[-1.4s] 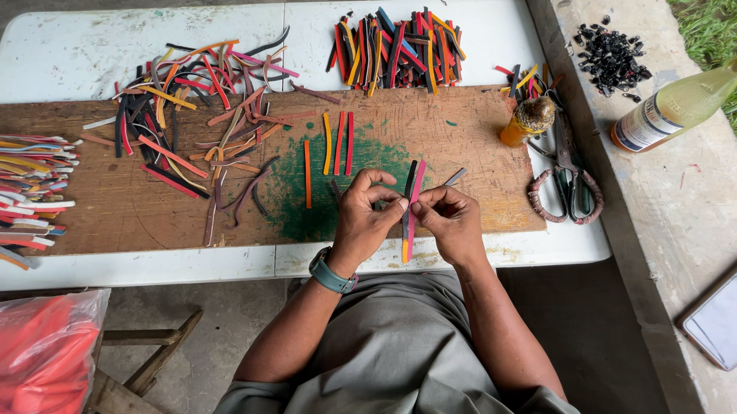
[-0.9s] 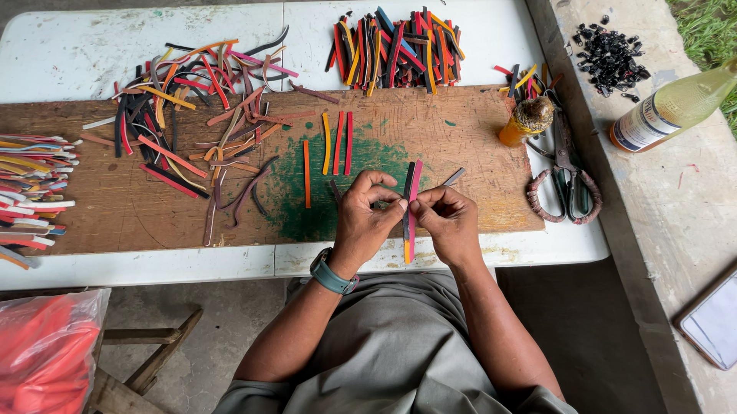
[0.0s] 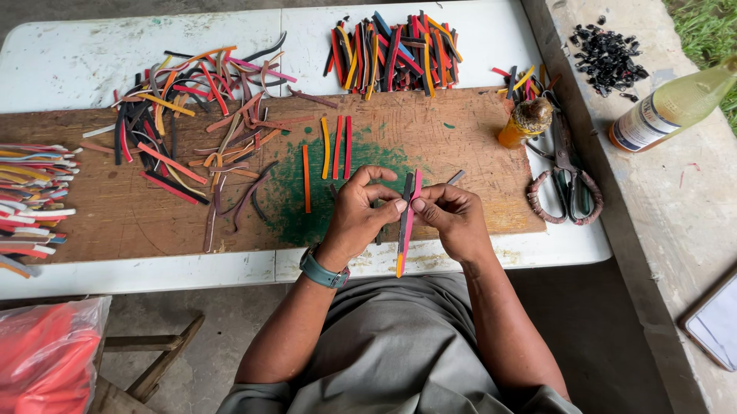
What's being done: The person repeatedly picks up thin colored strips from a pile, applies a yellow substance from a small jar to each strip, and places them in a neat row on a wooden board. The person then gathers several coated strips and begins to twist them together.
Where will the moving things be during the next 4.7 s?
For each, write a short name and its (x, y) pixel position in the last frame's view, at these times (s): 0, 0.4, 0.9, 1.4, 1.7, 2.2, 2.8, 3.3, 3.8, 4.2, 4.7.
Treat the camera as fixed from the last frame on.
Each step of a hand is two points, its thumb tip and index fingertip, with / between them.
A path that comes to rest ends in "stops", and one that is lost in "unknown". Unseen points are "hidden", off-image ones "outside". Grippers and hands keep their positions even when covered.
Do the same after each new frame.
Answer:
bunch of pink, black and yellow strips: (407, 221) (409, 222) (406, 222) (410, 224) (413, 217) (410, 226) (410, 219) (410, 212) (412, 212) (426, 225) (462, 199)
left hand: (404, 203)/(395, 178) (404, 198)/(395, 176) (402, 200)/(394, 179) (410, 191)/(406, 176) (409, 194)/(412, 186) (408, 197)/(408, 189) (401, 198)/(396, 186) (407, 199)/(395, 167) (407, 193)/(393, 169) (419, 206)/(409, 175) (458, 171)/(449, 146)
right hand: (419, 202)/(415, 199) (419, 202)/(416, 198) (414, 201)/(415, 202) (414, 208)/(417, 207) (427, 198)/(424, 192) (420, 202)/(419, 195) (410, 199)/(415, 198) (420, 199)/(422, 183) (419, 201)/(424, 184) (429, 204)/(434, 181) (462, 180)/(481, 141)

